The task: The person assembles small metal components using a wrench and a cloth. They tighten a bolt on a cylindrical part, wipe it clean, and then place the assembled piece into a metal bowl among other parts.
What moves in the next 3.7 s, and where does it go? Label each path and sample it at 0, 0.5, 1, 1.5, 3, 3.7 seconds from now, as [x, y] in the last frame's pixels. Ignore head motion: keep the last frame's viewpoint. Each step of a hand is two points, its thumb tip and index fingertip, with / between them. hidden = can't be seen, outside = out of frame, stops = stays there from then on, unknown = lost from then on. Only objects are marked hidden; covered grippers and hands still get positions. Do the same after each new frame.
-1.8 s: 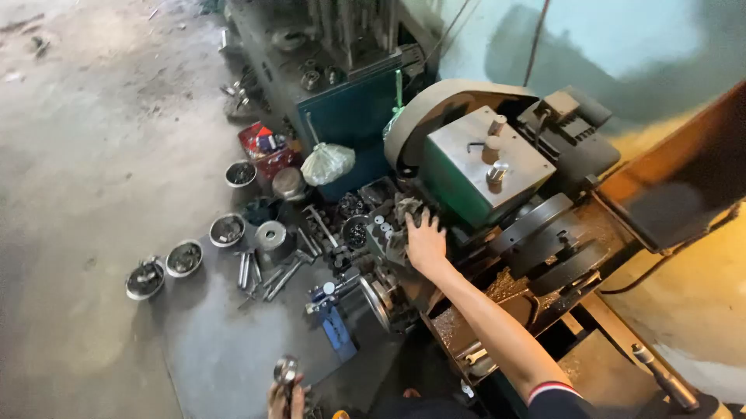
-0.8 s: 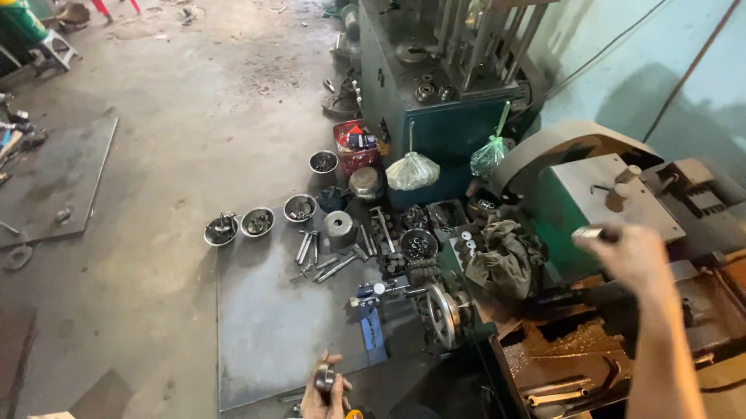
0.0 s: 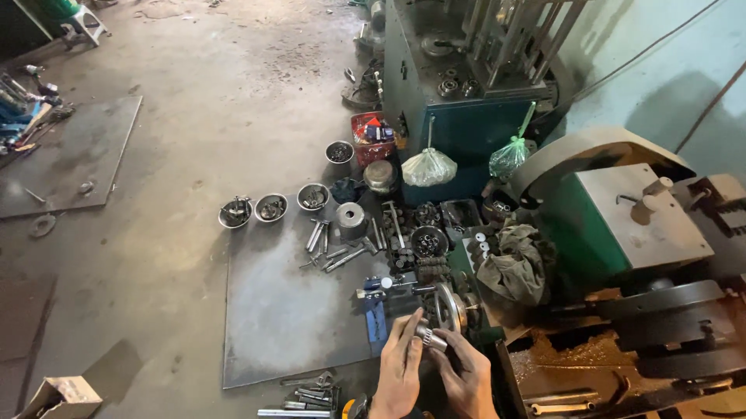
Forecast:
steel connecting rod: [416, 333] [416, 338] [430, 346] [429, 351] [419, 353] [418, 346]
shiny steel crank pin: [432, 339] [430, 340] [446, 345] [445, 350] [434, 353] [429, 348]
left hand: [417, 337]/[421, 313] [415, 340]/[418, 318] [435, 357]/[434, 343] [433, 363]/[432, 347] [420, 358]/[421, 344] [410, 360]/[412, 343]
right hand: [434, 353]/[439, 332] [431, 351]/[431, 332] [457, 320]/[437, 325] [466, 330]/[441, 332] [455, 323]/[440, 333] [449, 319]/[434, 332]

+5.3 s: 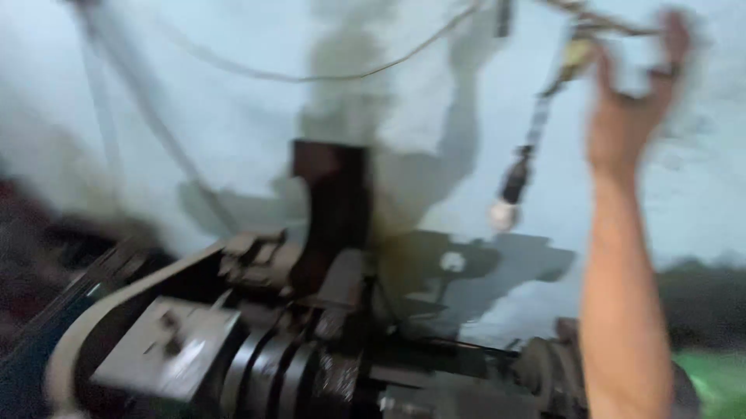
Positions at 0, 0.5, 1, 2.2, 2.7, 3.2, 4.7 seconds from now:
right hand: [598, 65]/[641, 29] outside unknown

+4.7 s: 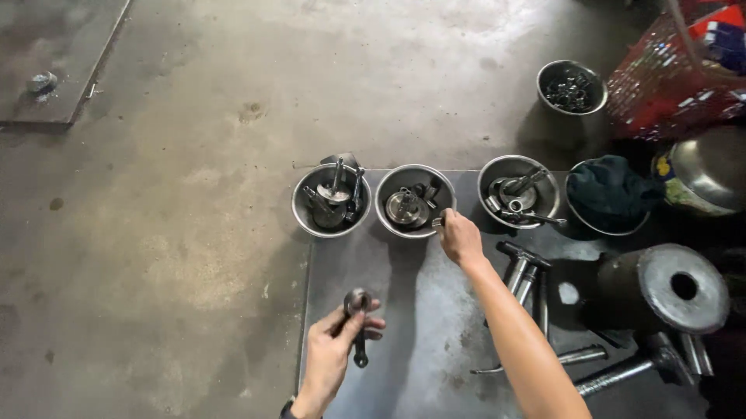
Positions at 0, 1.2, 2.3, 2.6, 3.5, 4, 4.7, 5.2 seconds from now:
steel connecting rod: [359, 327] [475, 270] [443, 196] [431, 180] stops
shiny steel crank pin: [439, 222] [424, 214] stops
small needle bearing cage: hidden hidden [351, 316] [404, 251] [416, 260] [423, 265] [439, 283] [444, 267]
shallow empty steel bowl: [711, 169] [711, 169] [711, 169] [711, 169] [701, 167] [672, 185] [438, 276] [438, 272]
left hand: [359, 313]/[369, 300] [477, 299]/[493, 285] [357, 323]/[355, 320] [400, 261]/[404, 261] unknown
right hand: [439, 227]/[444, 218] [476, 267]/[469, 248] [448, 197]/[458, 196] [554, 162]/[555, 160] [707, 206]/[702, 208] [710, 215]/[698, 201] [475, 321]/[473, 313] [740, 409]/outside

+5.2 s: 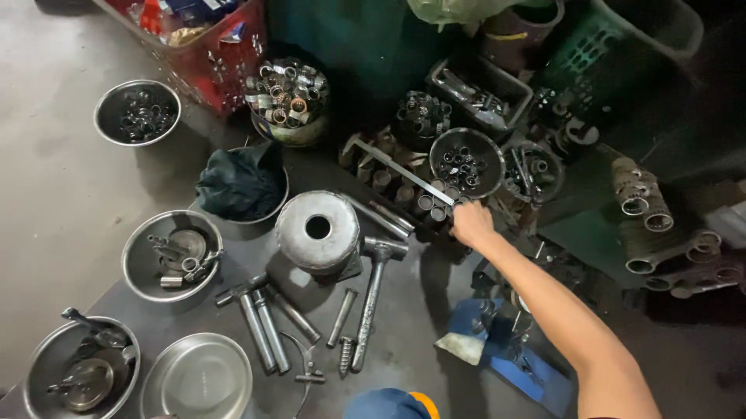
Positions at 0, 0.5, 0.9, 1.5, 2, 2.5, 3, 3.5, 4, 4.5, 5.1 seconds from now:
small needle bearing cage: outside outside outside outside outside outside outside [167, 366] [266, 302] [256, 324] [254, 328]
dark metal block: hidden hidden [272, 322] [188, 387] [189, 392] [194, 391] [205, 381] [221, 350] [465, 213] hidden hidden
left hand: [197, 401]/[192, 400] outside outside outside outside outside outside [171, 381]/[172, 370] [266, 320]/[264, 312] [254, 335]/[253, 330] [252, 341]/[250, 337]
right hand: [456, 226]/[461, 216] [457, 238]/[463, 219] [280, 328]/[271, 294] [204, 404]/[177, 394] [206, 404]/[178, 393] [210, 403]/[185, 388] [217, 396]/[190, 382] [230, 367]/[216, 335] [463, 227]/[466, 211] [461, 231]/[465, 213] [458, 224]/[453, 220]

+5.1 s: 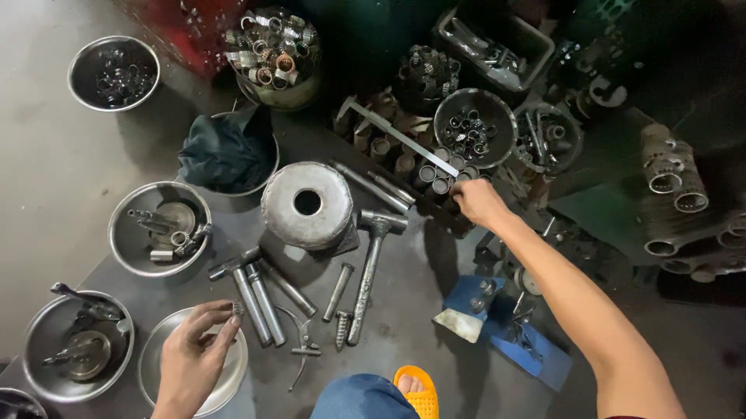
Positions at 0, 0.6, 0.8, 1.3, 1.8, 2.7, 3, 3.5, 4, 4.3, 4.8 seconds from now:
small needle bearing cage: [238, 308] [288, 318] [282, 327] [287, 324] [282, 321] [274, 307] [278, 310] [232, 361] [127, 411] hidden hidden
left hand: [235, 322]/[235, 317] [291, 342]/[288, 328] [287, 352]/[284, 337] [292, 350]/[293, 331] [286, 345]/[284, 330] [273, 323]/[271, 316] [277, 323]/[273, 317] [233, 374]/[235, 368] outside/[142, 392] [159, 399]/[180, 377] [166, 388]/[178, 378]
right hand: [457, 198]/[453, 193] [349, 330]/[343, 322] [345, 327]/[335, 313] [359, 308]/[361, 291] [368, 342]/[361, 333] [480, 191]/[475, 187] [470, 190]/[466, 183] [376, 244]/[369, 228] outside/[132, 418] [327, 221]/[317, 211] [471, 203]/[477, 197]

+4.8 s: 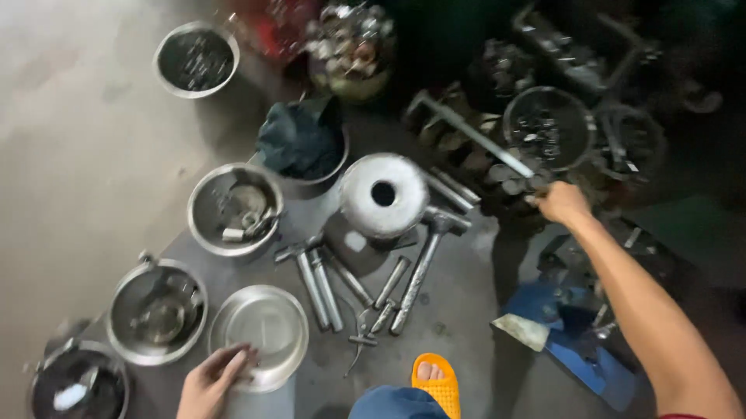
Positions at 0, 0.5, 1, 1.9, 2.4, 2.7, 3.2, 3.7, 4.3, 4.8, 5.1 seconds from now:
curved-handle metal pliers: [361, 336] [361, 336] [370, 327] [403, 267] [405, 254] [406, 245] [346, 306] [267, 337] [60, 289] [155, 314] [149, 325]
small shiny metal bushing: hidden hidden hidden hidden hidden hidden [106, 349] [139, 347] [154, 328] [129, 328] [128, 330]
left hand: [238, 357]/[246, 349] [215, 375]/[220, 365] [182, 360]/[184, 351] [178, 286]/[173, 292] [129, 303]/[127, 285] [127, 345]/[113, 328] [111, 360]/[113, 352] [138, 358]/[141, 346] [154, 332]/[141, 323] [133, 337]/[124, 322] [131, 338]/[133, 319]
right hand: [536, 204]/[542, 199] [382, 316]/[377, 303] [388, 335]/[372, 318] [430, 245]/[410, 248] unknown

